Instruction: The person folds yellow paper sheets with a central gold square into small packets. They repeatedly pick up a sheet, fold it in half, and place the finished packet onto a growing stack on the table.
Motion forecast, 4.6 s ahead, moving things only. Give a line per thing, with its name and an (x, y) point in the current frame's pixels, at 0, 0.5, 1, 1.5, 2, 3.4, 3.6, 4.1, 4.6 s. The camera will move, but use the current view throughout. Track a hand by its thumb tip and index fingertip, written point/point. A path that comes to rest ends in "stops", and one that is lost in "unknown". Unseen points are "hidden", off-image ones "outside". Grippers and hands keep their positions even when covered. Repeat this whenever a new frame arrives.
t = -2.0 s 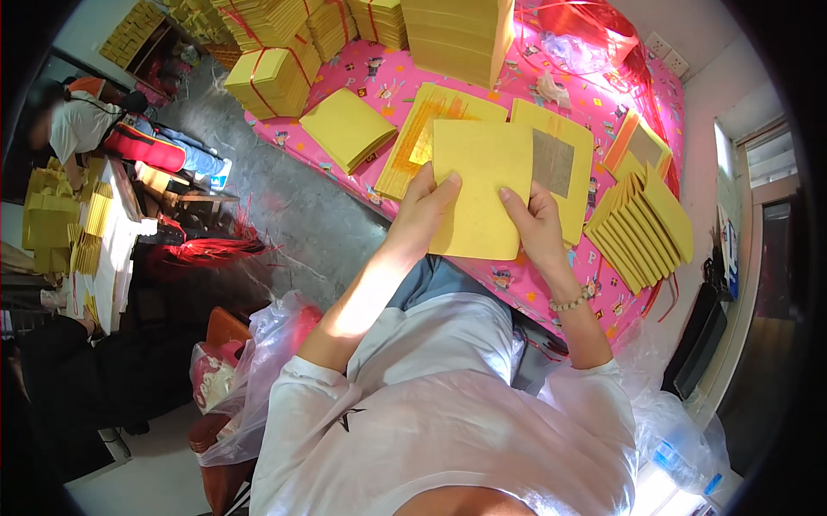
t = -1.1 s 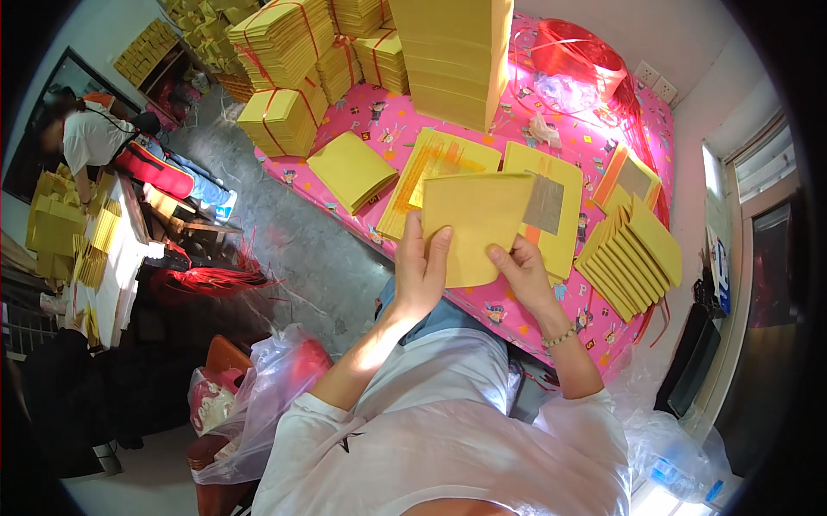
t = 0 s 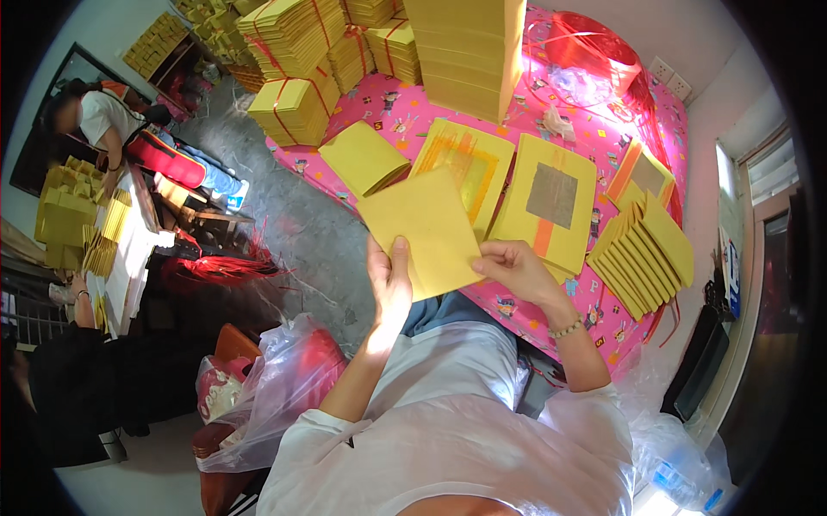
yellow paper sheet with gold square: (424, 235) (426, 255) (414, 244) (333, 157) (360, 155) stops
left hand: (401, 240)/(395, 218) (405, 256)/(403, 236) (392, 247)/(391, 229) (314, 159)/(319, 151) (341, 152)/(343, 149) (391, 189)/(358, 153) (391, 187)/(359, 153) (428, 241)/(429, 208) (408, 193)/(411, 181)
right hand: (474, 263)/(465, 257) (461, 242)/(459, 239) (457, 255)/(457, 258) (470, 252)/(474, 224) (467, 255)/(474, 230) (467, 248)/(472, 242) (468, 245)/(473, 240) (472, 230)/(481, 233) (501, 185)/(517, 159)

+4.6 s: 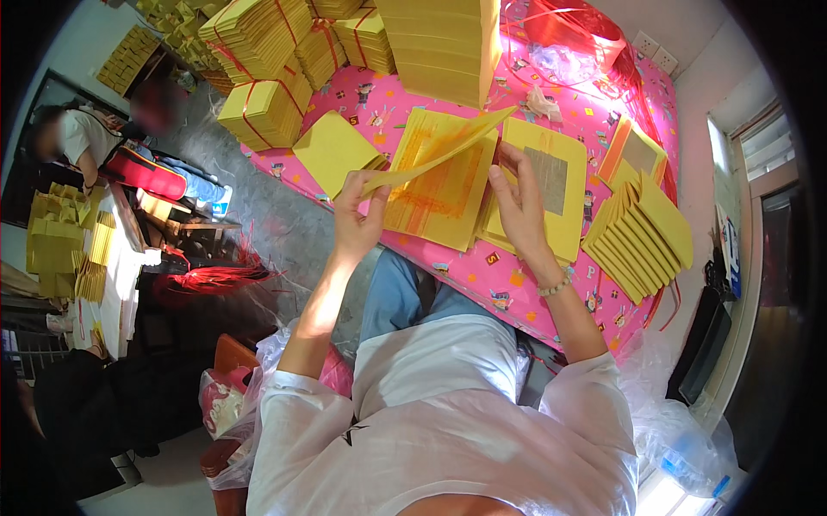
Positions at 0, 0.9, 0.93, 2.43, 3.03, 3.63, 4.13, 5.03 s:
yellow paper sheet with gold square: (442, 152) (448, 173) (449, 176) (465, 191) (458, 195) (462, 196) (441, 200) (425, 224)
left hand: (389, 190)/(390, 178) (433, 189)/(422, 160) (434, 187)/(423, 159) (435, 189)/(438, 169) (432, 180)/(438, 166) (437, 183)/(435, 162) (418, 189)/(414, 158) (401, 212)/(400, 182)
right hand: (486, 175)/(501, 146) (451, 199)/(452, 168) (454, 196)/(455, 166) (471, 205)/(473, 171) (466, 195)/(462, 175) (467, 199)/(465, 173) (464, 195)/(458, 187) (461, 214)/(454, 220)

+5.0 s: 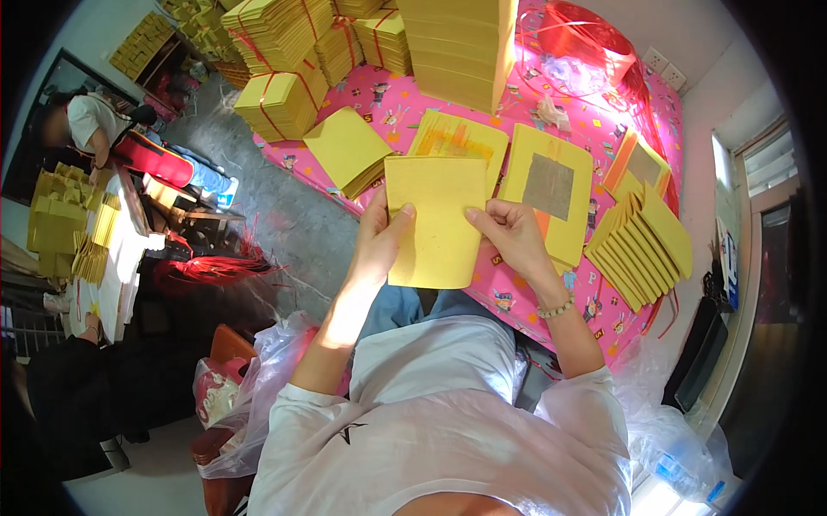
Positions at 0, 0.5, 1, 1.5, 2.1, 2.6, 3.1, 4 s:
yellow paper sheet with gold square: (435, 221) (418, 217) (390, 213) (350, 178) (346, 141) stops
yellow paper sheet with gold square: (459, 146) (459, 146) (459, 146) (459, 146) (459, 146) (459, 146) (434, 170) (457, 153)
left hand: (413, 207)/(413, 179) (395, 206)/(396, 182) (366, 206)/(366, 186) (323, 180)/(329, 168) (325, 138)/(328, 135) (329, 141)/(331, 139) (325, 146)/(301, 142) (411, 188)/(416, 173)
right hand: (471, 214)/(464, 219) (450, 226)/(446, 230) (434, 245)/(432, 251) (456, 230)/(456, 217) (458, 248)/(463, 223) (461, 236)/(464, 228) (461, 226)/(465, 226) (470, 204)/(514, 153)

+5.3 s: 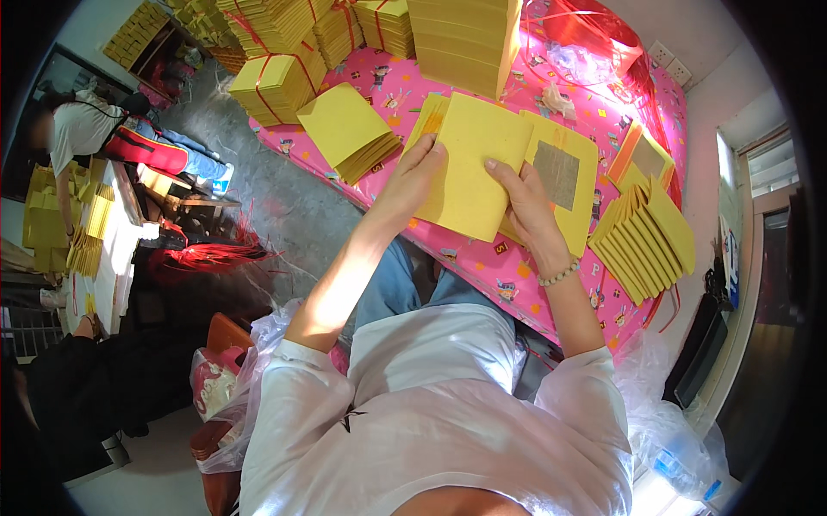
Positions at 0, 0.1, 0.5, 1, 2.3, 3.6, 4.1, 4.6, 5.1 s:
yellow paper sheet with gold square: (473, 165) (474, 168) (478, 171) (479, 171) (482, 187) (453, 201) (446, 204) (443, 202) (434, 187)
left hand: (441, 143)/(446, 137) (443, 145)/(450, 141) (451, 145)/(464, 149) (452, 148)/(463, 150) (440, 176)/(442, 177) (422, 175)/(434, 175) (415, 180)/(429, 176) (413, 179)/(426, 171) (399, 174)/(413, 172)

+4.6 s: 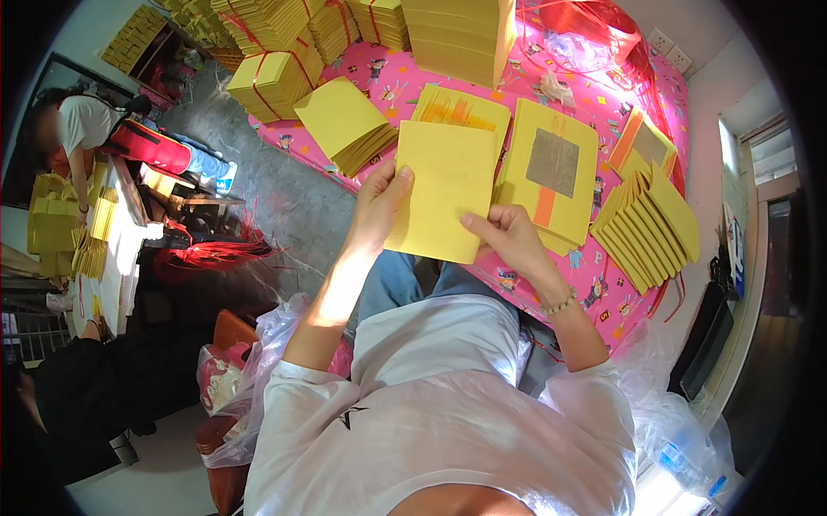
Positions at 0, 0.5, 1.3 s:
yellow paper sheet with gold square: (441, 191) (431, 176) (444, 204)
left hand: (409, 169)/(423, 160) (395, 163)/(410, 162) (409, 192)/(412, 200)
right hand: (466, 216)/(460, 221) (460, 228)/(453, 228) (492, 168)/(481, 170)

